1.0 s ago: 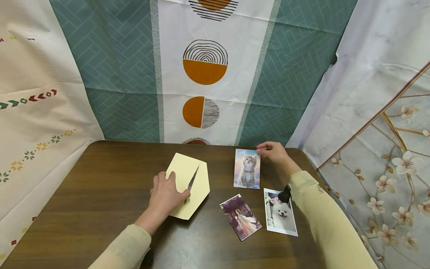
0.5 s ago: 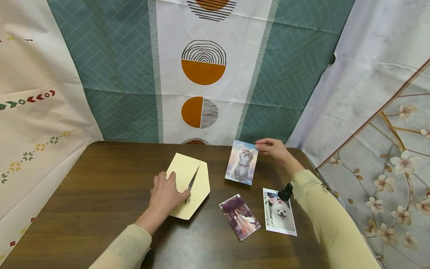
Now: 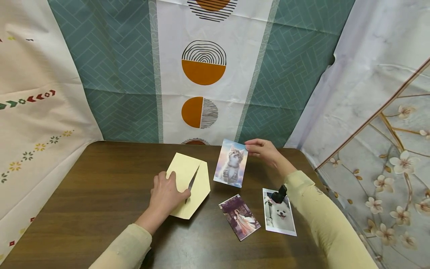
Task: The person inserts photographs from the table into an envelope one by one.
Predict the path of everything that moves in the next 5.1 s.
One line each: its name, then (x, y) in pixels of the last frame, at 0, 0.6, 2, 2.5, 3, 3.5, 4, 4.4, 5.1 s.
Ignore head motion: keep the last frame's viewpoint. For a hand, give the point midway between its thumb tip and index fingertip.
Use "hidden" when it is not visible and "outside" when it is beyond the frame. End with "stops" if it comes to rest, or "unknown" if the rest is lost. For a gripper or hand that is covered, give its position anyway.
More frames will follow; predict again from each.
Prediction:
kitten photograph: (231, 163) (215, 181) (211, 189) (204, 180) (203, 182) (204, 181) (202, 180) (201, 179) (200, 178)
left hand: (178, 183) (178, 181) (179, 177) (181, 178) (181, 178) (183, 178) stops
right hand: (245, 146) (225, 160) (217, 166) (213, 160) (208, 160) stops

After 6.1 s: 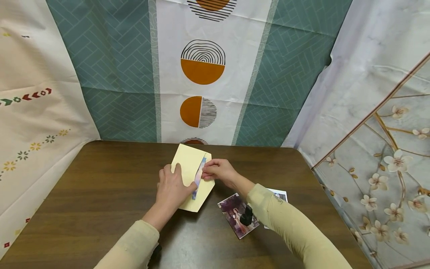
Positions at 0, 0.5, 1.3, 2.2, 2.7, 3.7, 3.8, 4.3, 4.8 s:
purple photograph of a woman: (238, 216) (238, 216) (238, 216) (238, 216) (238, 215) (238, 215) (238, 216) (237, 216) (229, 207)
right hand: (201, 169) (198, 171) (206, 169) (234, 191) (234, 196) (235, 198) (236, 198) (235, 196) (234, 189)

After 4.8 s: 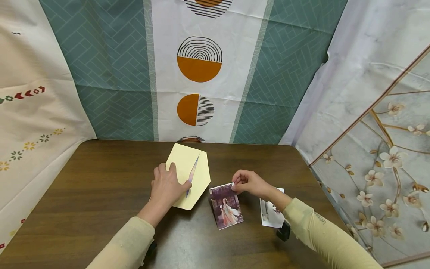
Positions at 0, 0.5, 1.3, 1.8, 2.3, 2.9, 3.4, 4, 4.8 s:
purple photograph of a woman: (226, 205) (225, 195) (211, 186) (208, 183) (203, 177) (201, 176) (200, 175) stops
right hand: (231, 187) (232, 176) (218, 168) (216, 167) (213, 161) (207, 160) (203, 160) (202, 160) (202, 164)

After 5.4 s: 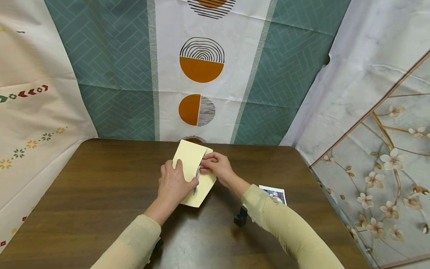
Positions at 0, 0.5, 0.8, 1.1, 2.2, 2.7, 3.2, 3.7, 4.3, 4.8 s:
white dog photograph: (275, 196) (275, 196) (275, 196) (275, 196) (275, 196) (275, 196) (275, 196) (274, 207) stops
right hand: (200, 161) (199, 162) (199, 162) (199, 162) (253, 171) (271, 181) (276, 189) (276, 194) stops

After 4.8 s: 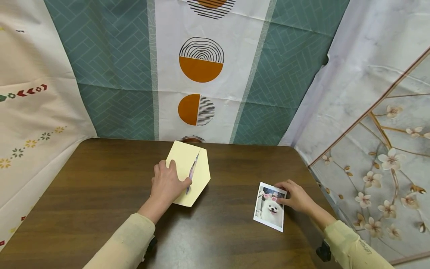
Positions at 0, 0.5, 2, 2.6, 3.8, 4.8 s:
white dog photograph: (270, 206) (268, 205) (218, 188) (210, 188) (205, 177) (204, 177)
right hand: (274, 195) (275, 186) (226, 170) (216, 170) (210, 160) (215, 161)

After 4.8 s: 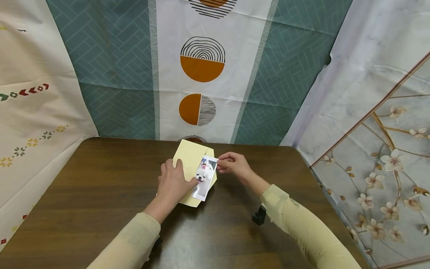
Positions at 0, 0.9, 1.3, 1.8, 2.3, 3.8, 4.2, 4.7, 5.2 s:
pale yellow envelope: (189, 171) (190, 171) (190, 171) (191, 171) (190, 172) (189, 171) (188, 173) (187, 177) (187, 180)
white dog photograph: (204, 178) (200, 179) (200, 179) (200, 176) (199, 176) (198, 171) (197, 173) (196, 176) (196, 179)
right hand: (216, 161) (206, 162) (205, 161) (204, 159) (204, 159) (214, 159) (226, 163) (235, 168) (240, 170)

